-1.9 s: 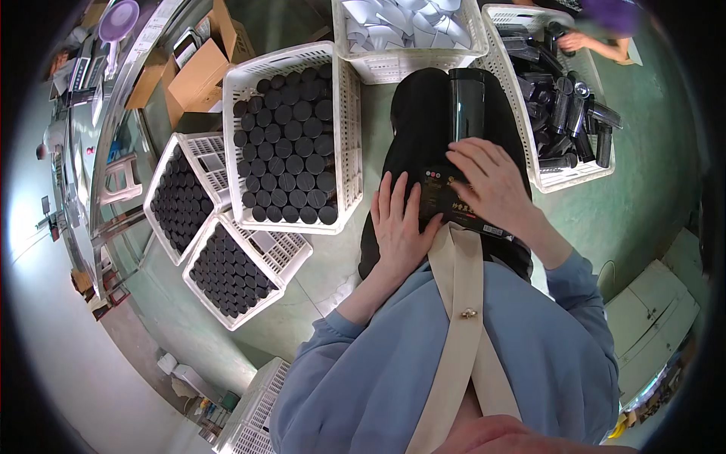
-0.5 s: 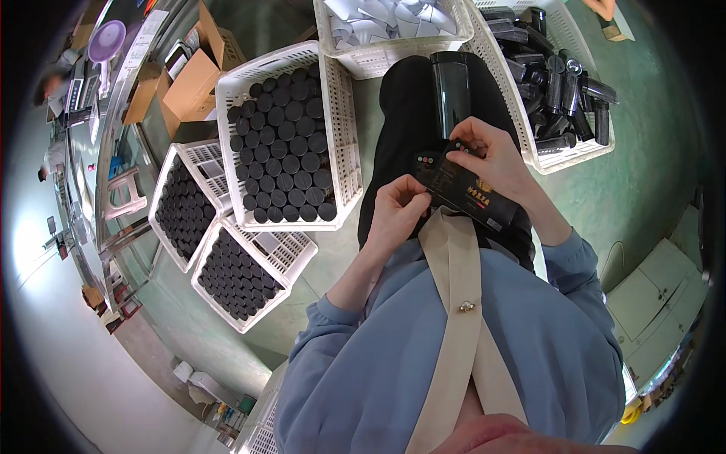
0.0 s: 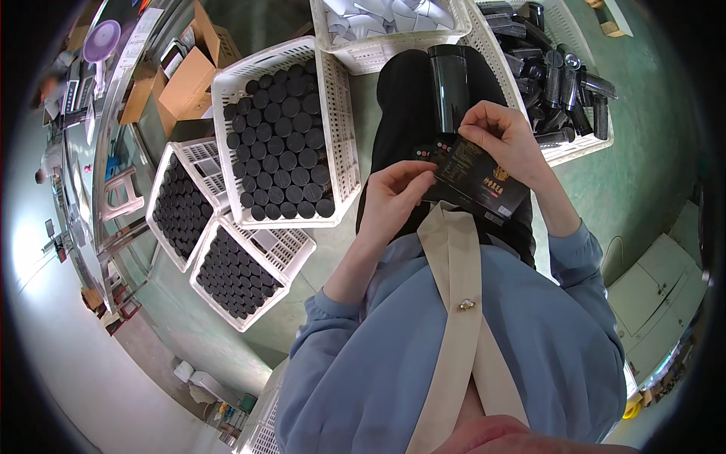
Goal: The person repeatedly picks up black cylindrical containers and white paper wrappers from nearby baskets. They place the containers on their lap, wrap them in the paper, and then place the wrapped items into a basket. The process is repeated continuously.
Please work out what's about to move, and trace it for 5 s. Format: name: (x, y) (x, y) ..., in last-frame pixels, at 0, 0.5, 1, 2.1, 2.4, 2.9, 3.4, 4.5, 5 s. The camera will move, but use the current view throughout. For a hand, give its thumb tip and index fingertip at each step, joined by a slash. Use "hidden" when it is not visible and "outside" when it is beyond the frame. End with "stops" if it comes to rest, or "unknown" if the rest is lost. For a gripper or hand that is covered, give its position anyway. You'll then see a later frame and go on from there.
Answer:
black and gold label: (480, 180) (483, 178) (485, 178) (491, 93) (505, 94) (554, 70) (581, 69) (505, 54) (474, 102)
white backing paper: hidden hidden hidden (484, 95) (498, 92) (495, 61) outside hidden hidden
left hand: (428, 175)/(431, 166) (441, 181)/(441, 178) (442, 179)/(443, 177) (476, 116)/(465, 116) (482, 114)/(477, 114) (449, 83)/(445, 86) outside (480, 76)/(480, 81) (460, 110)/(469, 97)
right hand: (465, 130)/(467, 130) (467, 128)/(469, 128) (466, 129)/(470, 126) (532, 107)/(516, 90) (529, 99)/(527, 99) (574, 84)/(556, 69) (590, 97)/(589, 86) (498, 119)/(501, 73) (520, 82)/(486, 80)

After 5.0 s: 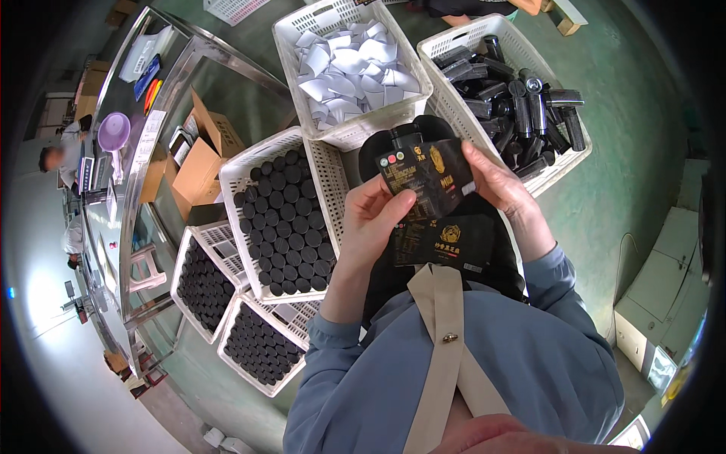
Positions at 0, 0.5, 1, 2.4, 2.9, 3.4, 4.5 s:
black cylindrical container: (408, 138) (408, 138) (408, 138) (412, 148) (424, 163) (374, 191) (282, 147)
black and gold label: (427, 178) (423, 173) (423, 169) (434, 163) (426, 179) (423, 191) hidden
left hand: (408, 194)/(416, 179) (386, 185)/(383, 197) (386, 179)/(387, 187) (432, 167)/(412, 158) (407, 181)/(431, 167) (449, 198)/(423, 161) (313, 158)/(293, 148)
right hand: (466, 144)/(444, 146) (457, 169)/(469, 180) (455, 166)/(474, 178) (457, 164)/(477, 177) (440, 189)/(445, 164) (409, 189)/(408, 147) (534, 144)/(539, 134)

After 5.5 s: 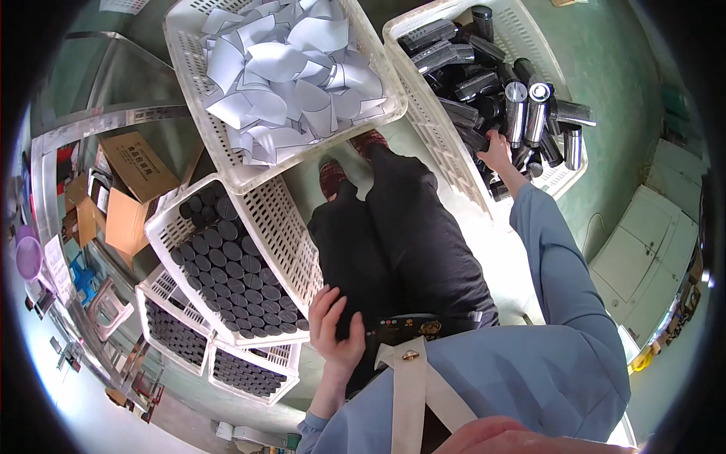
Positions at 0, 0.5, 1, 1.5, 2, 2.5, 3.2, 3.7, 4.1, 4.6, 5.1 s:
black cylindrical container: hidden hidden hidden (476, 147) (505, 155) (393, 323) (394, 339) stops
black and gold label: hidden hidden hidden hidden (435, 327) (424, 342) (446, 334) (433, 363) (433, 353) (430, 340) (571, 214)
white backing paper: hidden hidden hidden hidden hidden hidden hidden hidden hidden (419, 336) (279, 151)
left hand: (354, 313)/(344, 299) (391, 327)/(378, 307) (397, 331)/(376, 312) (397, 323)/(378, 318) (388, 328)/(382, 331) (381, 342)/(381, 337) (391, 350)/(395, 342) (402, 351)/(403, 346) (415, 341)/(414, 337) (410, 338)/(407, 341) (211, 129)/(221, 119)
right hand: (479, 154)/(489, 134) (491, 147)/(507, 126) (479, 139)/(494, 142) (482, 137)/(497, 143) (555, 161)/(550, 117) (384, 299)/(375, 269) (435, 313)/(425, 297) (421, 374)/(418, 373) (430, 363)/(427, 354) (432, 338)/(429, 332) (597, 233)/(591, 230)

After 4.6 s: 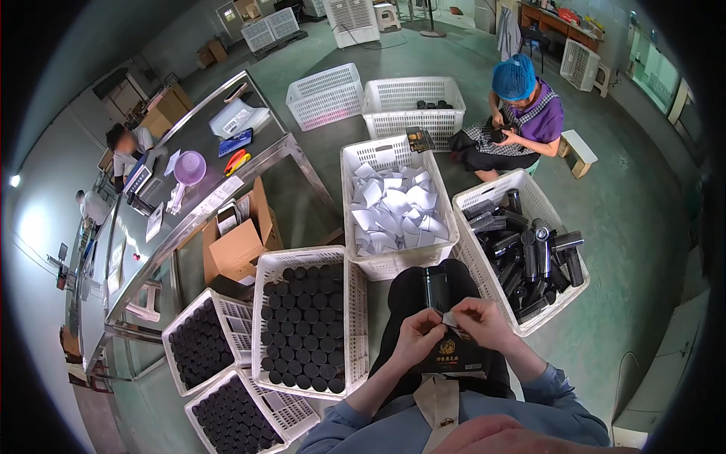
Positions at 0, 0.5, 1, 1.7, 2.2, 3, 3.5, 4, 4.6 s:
black cylindrical container: (437, 291) (437, 291) (437, 291) (437, 291) (437, 291) (437, 291) (441, 293) (449, 299) (407, 287)
black and gold label: (456, 327) (543, 260) (460, 280) (435, 300) (439, 302) (445, 300) (448, 300) (448, 304) (417, 301)
white backing paper: (449, 320) (401, 222) hidden hidden hidden hidden hidden hidden hidden
left hand: (443, 328)/(441, 328) (382, 197)/(384, 198) (441, 291)/(446, 286) (412, 301)/(415, 298) (418, 298)/(419, 298) (424, 295)/(417, 294) (439, 299)/(427, 293) (442, 308)/(449, 296) (429, 293)/(402, 275)
right hand: (458, 316)/(456, 317) (565, 266)/(560, 266) (452, 329)/(447, 311) (467, 295)/(470, 299) (471, 299)/(476, 306) (473, 298)/(477, 304) (472, 298)/(477, 305) (462, 306)/(465, 299) (410, 302)/(413, 263)

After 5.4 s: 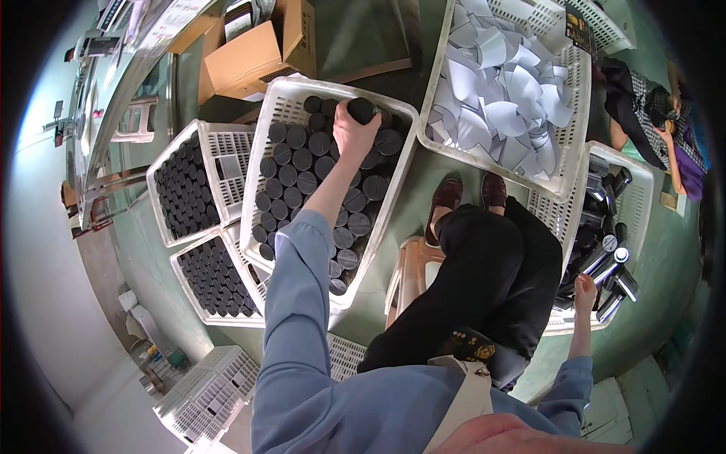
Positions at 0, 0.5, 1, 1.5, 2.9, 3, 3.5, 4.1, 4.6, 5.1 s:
black cylindrical container: (360, 113) (365, 120) (381, 119) stops
black cylindrical container: hidden hidden (596, 251) (583, 258) (524, 361) stops
black and gold label: hidden hidden hidden hidden (473, 357) (473, 357) (471, 363) (479, 372) (488, 368) (489, 364)
left hand: (377, 115)/(347, 100) (383, 123)/(355, 106) (462, 242)/(453, 215) (481, 333)/(492, 309) (433, 349)/(437, 335) (434, 349)/(437, 335) (441, 353)/(445, 335) (449, 360)/(455, 342) (452, 366)/(453, 361) (445, 356)/(446, 348)
right hand: (577, 279)/(580, 275) (570, 267)/(584, 273) (580, 256)/(597, 266) (568, 253)/(582, 261) (461, 348)/(476, 337) (463, 347)/(476, 341) (471, 350)/(476, 347) (492, 356)/(495, 351) (506, 344)/(509, 339) (515, 344)/(516, 339)

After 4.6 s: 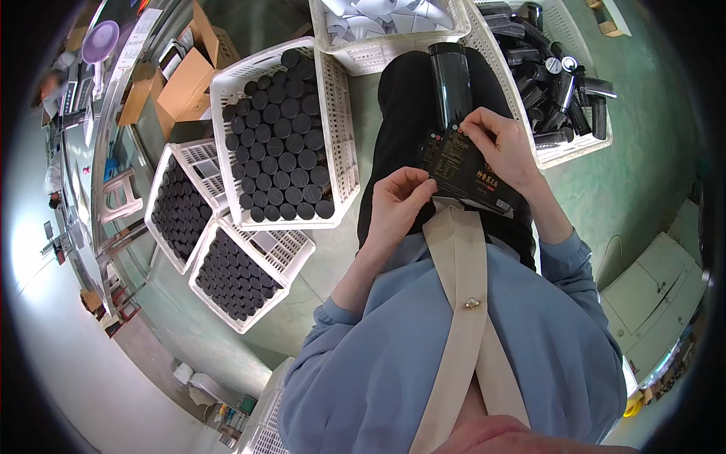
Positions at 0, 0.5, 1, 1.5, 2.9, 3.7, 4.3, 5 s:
black and gold label: (476, 173) (477, 170) (478, 172) (475, 173) (516, 80) (420, 45) (449, 83) (454, 94)
left hand: (432, 182)/(433, 179) (424, 181)/(422, 176) (437, 179)/(437, 178) (447, 179)/(446, 176) (511, 75)/(510, 72) (358, 60)/(362, 50) (401, 83)/(404, 80) (412, 93)/(397, 77)
right hand: (466, 127)/(470, 126) (476, 124)/(477, 123) (472, 126)/(475, 127) (461, 174)/(464, 159) (529, 112)/(533, 105) (425, 177)/(424, 145) (509, 85)/(508, 88) (503, 96)/(505, 104)

